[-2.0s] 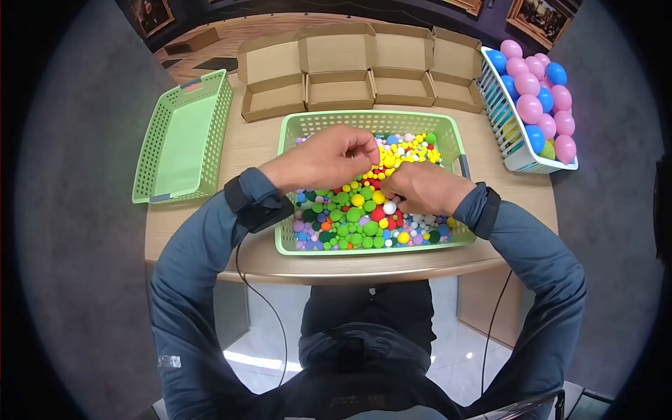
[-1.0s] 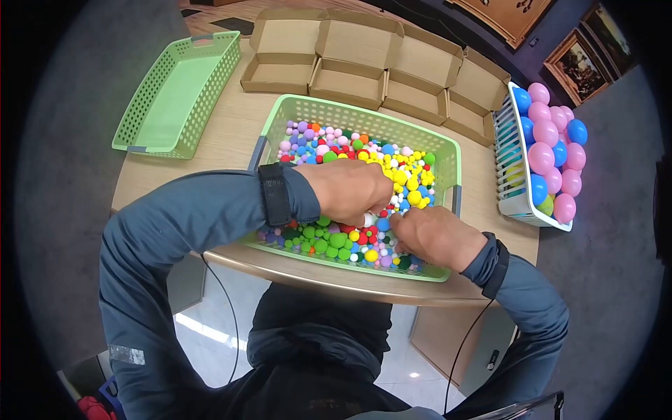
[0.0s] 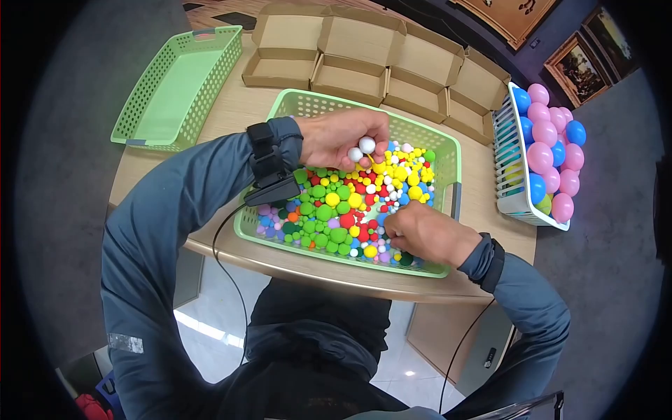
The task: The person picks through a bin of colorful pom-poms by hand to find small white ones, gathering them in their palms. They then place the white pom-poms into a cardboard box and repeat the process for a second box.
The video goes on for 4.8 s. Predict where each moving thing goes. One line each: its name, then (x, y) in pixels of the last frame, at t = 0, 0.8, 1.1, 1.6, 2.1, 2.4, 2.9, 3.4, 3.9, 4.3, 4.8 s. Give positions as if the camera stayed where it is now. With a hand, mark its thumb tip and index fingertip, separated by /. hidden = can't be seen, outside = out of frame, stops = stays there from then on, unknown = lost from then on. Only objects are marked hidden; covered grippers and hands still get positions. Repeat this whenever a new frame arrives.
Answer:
bunch of white pom-poms: (361, 149) (375, 166) (380, 172) (347, 139) (455, 88) (474, 100) (461, 116) stops
bunch of white pom-poms: hidden (419, 188) (424, 186) (434, 182) (492, 106) (481, 117) stops
left hand: (385, 135)/(379, 150) (369, 193)/(374, 182) (377, 182)/(370, 175) (376, 127)/(385, 144) (480, 72)/(477, 87) (495, 32)/(476, 75) (462, 138)/(460, 136) (370, 157)/(374, 154) (383, 172)/(392, 168) (372, 166)/(384, 162) (364, 164)/(372, 159)
right hand: (396, 241)/(398, 235) (412, 198)/(411, 193) (402, 204)/(400, 198) (429, 177)/(425, 179) (510, 90)/(497, 89) (538, 85)/(518, 87) (473, 157)/(470, 156) (418, 169)/(413, 156) (412, 186)/(410, 179) (421, 175)/(420, 168) (406, 181)/(402, 168)

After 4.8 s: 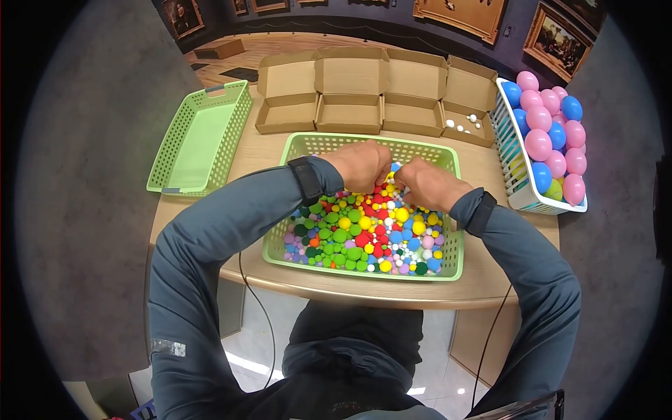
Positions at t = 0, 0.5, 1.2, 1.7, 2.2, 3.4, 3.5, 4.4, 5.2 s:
left hand: (368, 188)/(375, 182) (354, 196)/(360, 190) (388, 201)/(394, 201) (386, 218)/(387, 210) (394, 186)/(385, 190) (393, 203)/(389, 205) (392, 189)/(391, 193) (390, 213)/(390, 203) (405, 203)/(392, 215)
right hand: (409, 197)/(405, 185) (412, 178)/(408, 179) (413, 185)/(412, 184) (414, 209)/(415, 198) (412, 215)/(411, 208) (423, 209)/(421, 207) (425, 229)/(430, 222) (422, 213)/(424, 213) (422, 262)/(426, 246)

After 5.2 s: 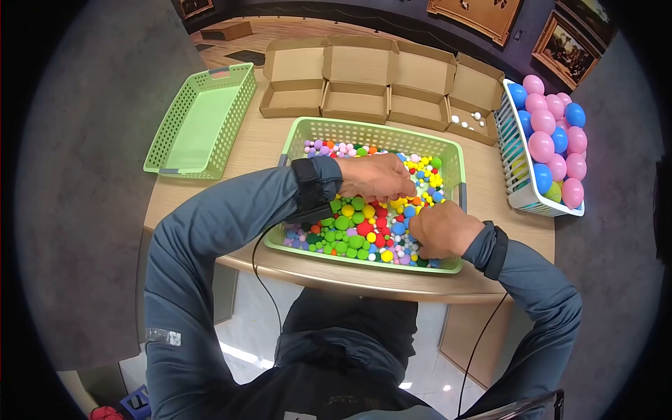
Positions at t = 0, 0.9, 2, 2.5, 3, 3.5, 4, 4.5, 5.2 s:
bunch of white pom-poms: hidden (389, 179) (443, 111) hidden hidden hidden hidden hidden hidden
bunch of white pom-poms: hidden (447, 182) (494, 115) hidden hidden hidden hidden hidden hidden
left hand: (411, 193)/(398, 204) (398, 148)/(408, 177) (449, 71)/(446, 106) (442, 107)/(436, 111) (333, 193)/(341, 188) (371, 211)/(367, 203) (379, 198)/(388, 197) (392, 204)/(394, 204) (395, 157)/(399, 162)
right hand: (424, 253)/(428, 237) (435, 158)/(428, 169) (539, 114)/(516, 111) (491, 185)/(491, 177) (430, 208)/(427, 207) (426, 210)/(425, 205) (412, 194)/(408, 186) (422, 183)/(419, 179) (421, 190)/(419, 181)

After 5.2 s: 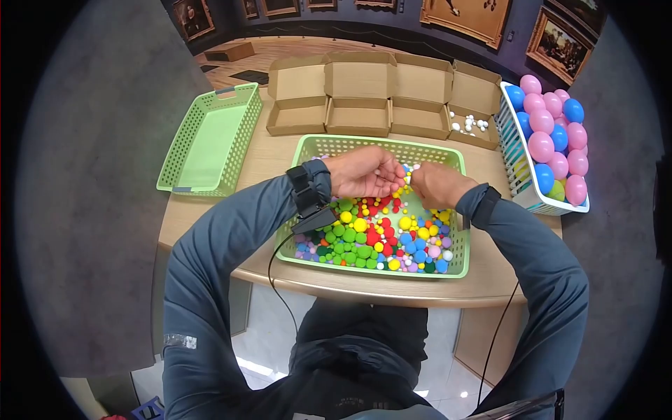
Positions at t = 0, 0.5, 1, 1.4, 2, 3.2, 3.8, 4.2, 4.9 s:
left hand: (397, 169)/(401, 173) (404, 200)/(404, 195) (402, 199)/(401, 192) (407, 180)/(406, 189) (405, 201)/(403, 204) (399, 227)/(401, 222) (399, 189)/(397, 196) (387, 179)/(390, 181) (398, 179)/(395, 185)
right hand: (425, 198)/(423, 190) (430, 189)/(428, 191) (427, 204)/(424, 203) (432, 179)/(428, 181) (428, 234)/(436, 224) (449, 162)/(446, 182) (422, 247)/(431, 234) (414, 234)/(414, 230) (401, 224)/(401, 216)

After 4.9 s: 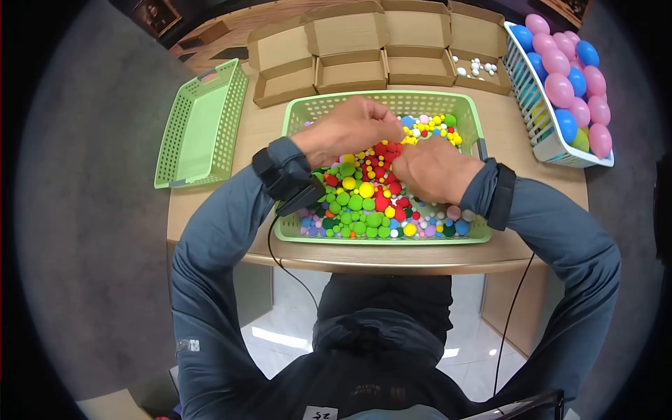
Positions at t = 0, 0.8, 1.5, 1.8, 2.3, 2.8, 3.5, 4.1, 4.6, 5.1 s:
bunch of small white pom-poms: hidden hidden hidden (394, 154) (370, 159) hidden hidden hidden (392, 162) (387, 153)
bunch of small white pom-poms: hidden hidden hidden (450, 150) hidden hidden (468, 126) hidden hidden hidden
left hand: (401, 134)/(399, 141) (400, 192)/(395, 182) (394, 164)/(388, 170) (394, 152)/(406, 159) (398, 152)/(407, 163) (403, 169)/(398, 181) (396, 201)/(397, 184) (408, 160)/(399, 165) (403, 156)/(401, 170) (403, 192)/(395, 190)
right hand: (412, 184)/(412, 175) (442, 197)/(438, 186) (432, 179)/(443, 177) (444, 148)/(452, 164) (427, 156)/(417, 163) (428, 200)/(433, 199) (461, 120)/(473, 133) (443, 142)/(446, 157) (424, 196)/(429, 189) (446, 132)/(470, 141)

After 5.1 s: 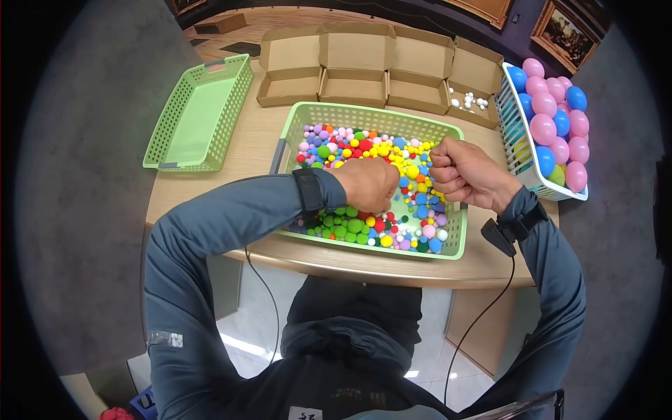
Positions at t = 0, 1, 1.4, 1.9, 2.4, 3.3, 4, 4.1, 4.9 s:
bunch of small white pom-poms: (378, 166) (371, 147) (371, 134) (471, 86) hidden hidden hidden hidden hidden
bunch of small white pom-poms: hidden (451, 163) (482, 105) (493, 96) hidden hidden hidden hidden hidden
left hand: (386, 204)/(379, 202) (378, 129)/(391, 141) (377, 104)/(399, 126) (458, 12)/(450, 56) (443, 123)/(441, 121) (392, 213)/(398, 214) (381, 203)/(390, 194) (376, 197)/(386, 183) (373, 203)/(368, 204)
right hand: (434, 154)/(454, 164) (452, 137)/(439, 151) (491, 83)/(474, 87) (524, 79)/(509, 82) (433, 230)/(434, 216) (435, 209)/(437, 201) (418, 225)/(414, 218) (417, 231)/(415, 222) (402, 229)/(401, 225)

